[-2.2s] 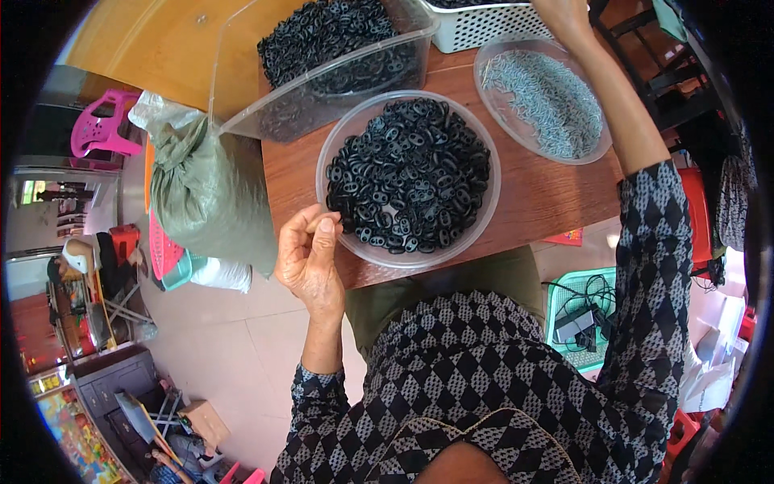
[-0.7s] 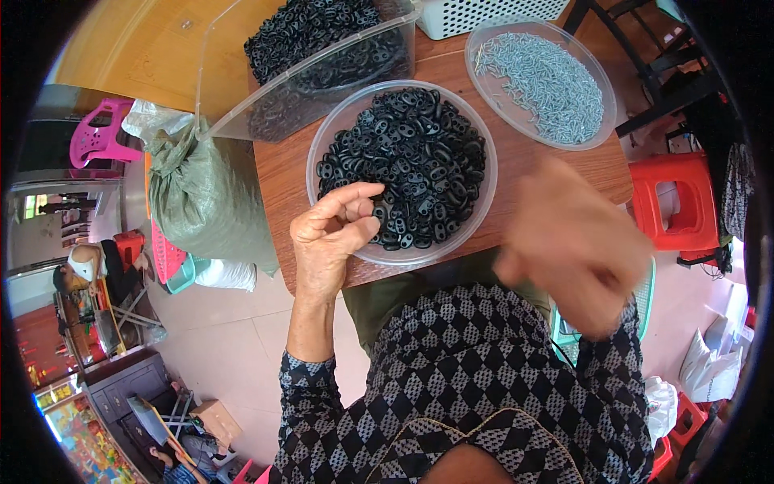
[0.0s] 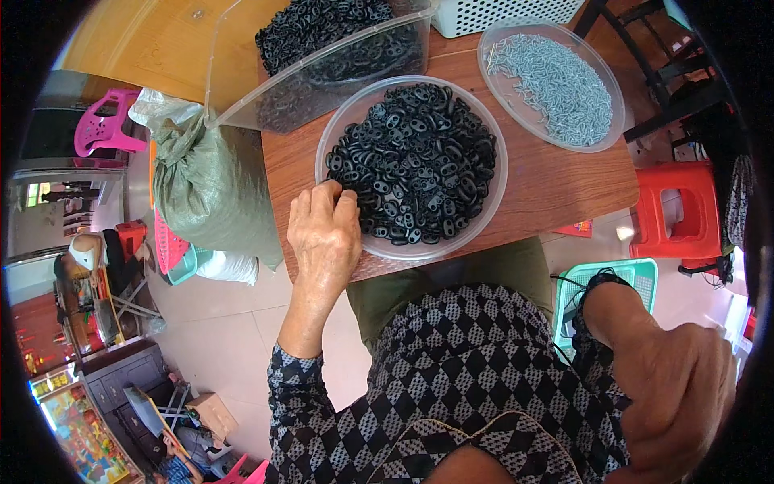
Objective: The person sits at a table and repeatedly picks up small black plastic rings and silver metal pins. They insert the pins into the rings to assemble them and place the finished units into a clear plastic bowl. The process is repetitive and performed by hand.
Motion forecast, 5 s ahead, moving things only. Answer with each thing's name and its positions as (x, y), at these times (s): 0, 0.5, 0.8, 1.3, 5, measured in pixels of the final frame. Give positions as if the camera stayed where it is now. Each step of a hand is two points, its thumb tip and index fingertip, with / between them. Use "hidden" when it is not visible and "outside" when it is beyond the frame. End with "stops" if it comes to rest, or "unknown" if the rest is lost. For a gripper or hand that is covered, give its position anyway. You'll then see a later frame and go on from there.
left hand: (355, 211)/(355, 197) (379, 230)/(384, 220) (369, 224)/(372, 218) (372, 233)/(380, 224) (400, 206)/(402, 194)
right hand: outside (606, 373)/(598, 373) (565, 323)/(565, 309) (518, 232)/(505, 218) unknown

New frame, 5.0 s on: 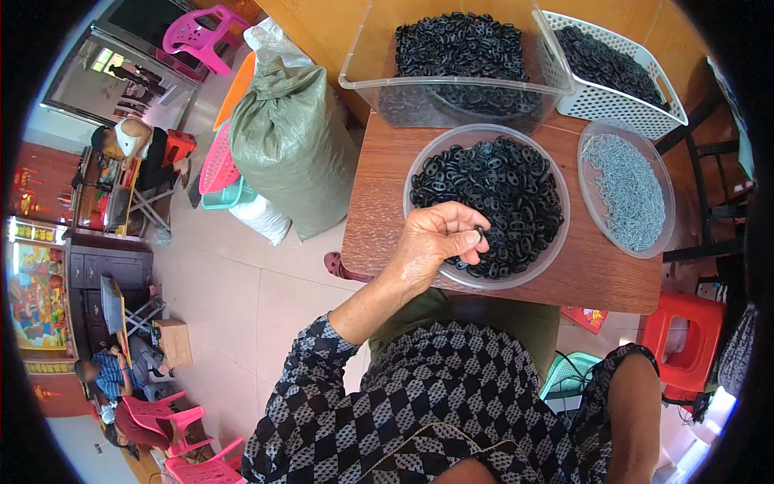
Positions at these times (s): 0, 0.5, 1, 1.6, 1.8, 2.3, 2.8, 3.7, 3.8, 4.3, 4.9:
black plastic ring: (479, 230) (478, 234) (488, 236) (474, 243) (473, 241) (474, 240) (490, 234) (488, 239) (489, 240) (489, 243) (481, 234)

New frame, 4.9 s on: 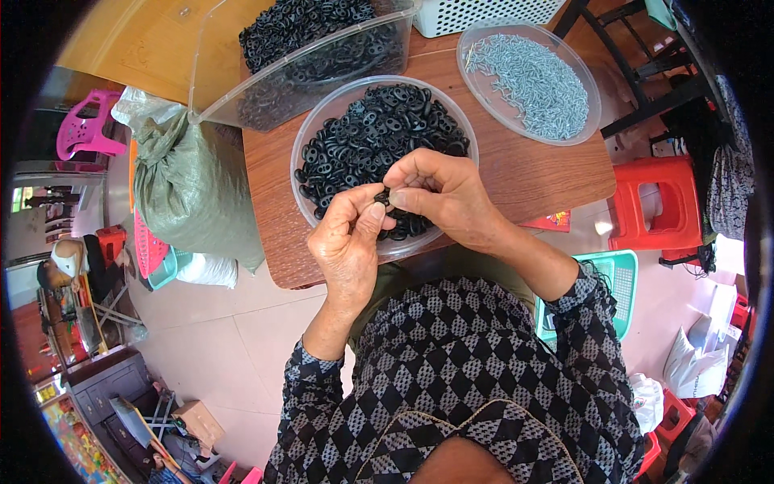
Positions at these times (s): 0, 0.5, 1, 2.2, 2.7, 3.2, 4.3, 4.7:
black plastic ring: (382, 197) (379, 199) (361, 195) (342, 207) (345, 204) (354, 186) (368, 191) (378, 195)
silver metal pin: (388, 196) (385, 200) (368, 195) (348, 204) (351, 201) (359, 181) (374, 186) hidden
black plastic ring: hidden hidden hidden hidden hidden (376, 193) (391, 184) (392, 182)
left hand: (381, 203)/(380, 188) (381, 206)/(372, 187) (359, 197)/(350, 176) (340, 210)/(331, 192) (343, 208)/(337, 188) (353, 188)/(350, 174) (368, 195)/(362, 176) (374, 199)/(372, 184)
right hand: (396, 199)/(391, 183) (395, 198)/(399, 192) (389, 191)/(390, 182) (400, 219)/(396, 215) (394, 224)/(393, 217) (387, 194)/(391, 190) (400, 186)/(394, 174) (400, 178)/(392, 175)

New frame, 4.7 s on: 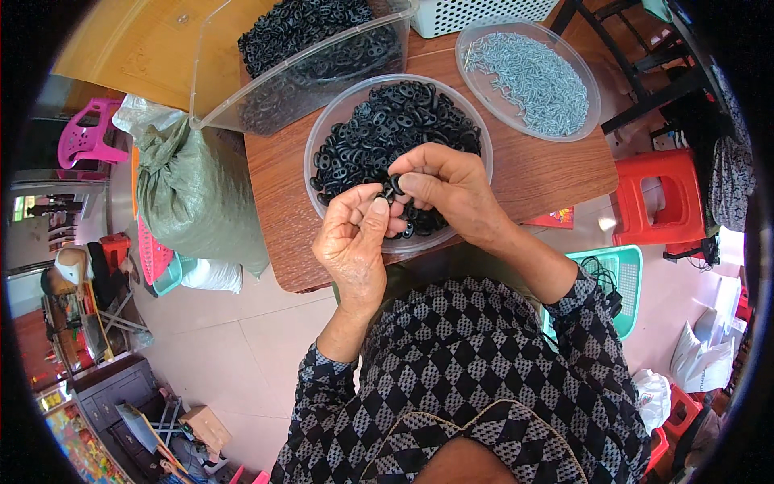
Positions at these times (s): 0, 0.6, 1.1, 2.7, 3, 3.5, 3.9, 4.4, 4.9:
black plastic ring: (383, 196) (384, 196) (387, 192) (394, 190) (394, 190) (396, 192) (399, 195) (399, 198) (405, 181)
left hand: (380, 201)/(377, 186) (383, 200)/(378, 185) (387, 199)/(377, 179) (387, 189)/(385, 173) (390, 199)/(381, 172) (394, 205)/(384, 176) (392, 208)/(382, 183) (391, 206)/(386, 187) (395, 193)/(394, 170)
right hand: (405, 179)/(397, 176) (403, 182)/(396, 177) (406, 186)/(398, 180) (404, 205)/(406, 179) (407, 206)/(407, 179) (407, 207)/(409, 180) (408, 210)/(412, 186) (406, 213)/(410, 190) (414, 190)/(413, 175)

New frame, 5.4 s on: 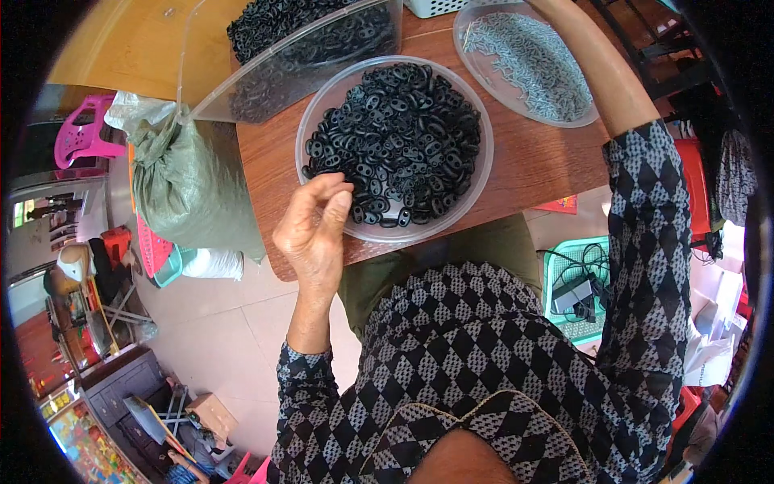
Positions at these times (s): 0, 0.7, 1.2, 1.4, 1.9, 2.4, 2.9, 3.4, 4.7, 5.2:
black plastic ring: hidden hidden (417, 177) (417, 170) (412, 173) (408, 184) (411, 187) (410, 188) stops
left hand: (346, 192)/(336, 176) (391, 194)/(396, 175) (412, 185)/(403, 159) (418, 175)/(407, 154) (412, 171)/(410, 170) (412, 184)/(406, 180) (413, 188)/(409, 182) (410, 189)/(407, 183) (407, 192)/(402, 185) (406, 194)/(403, 186)
right hand: outside (486, 57)/(483, 49) (435, 179)/(436, 170) (435, 177)/(437, 173) (460, 156)/(461, 153) (489, 80)/(486, 77) (487, 74)/(488, 75) (492, 70)/(489, 69) (496, 73)/(491, 70) (501, 71)/(494, 67)

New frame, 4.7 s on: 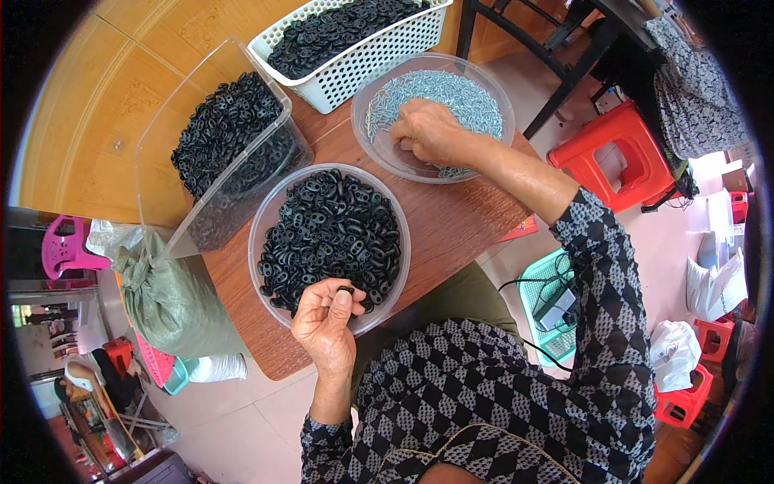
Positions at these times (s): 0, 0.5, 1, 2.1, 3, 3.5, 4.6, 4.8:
silver metal pin: hidden hidden hidden (348, 275) (346, 282) (345, 286) (342, 293) (338, 290)
right hand: (406, 141)/(400, 140) (410, 137)/(403, 136) (400, 145)/(404, 141) (353, 273)/(347, 261) (352, 278)/(352, 280) (353, 281)/(352, 281) (351, 288)/(354, 289) (349, 287)/(351, 290)

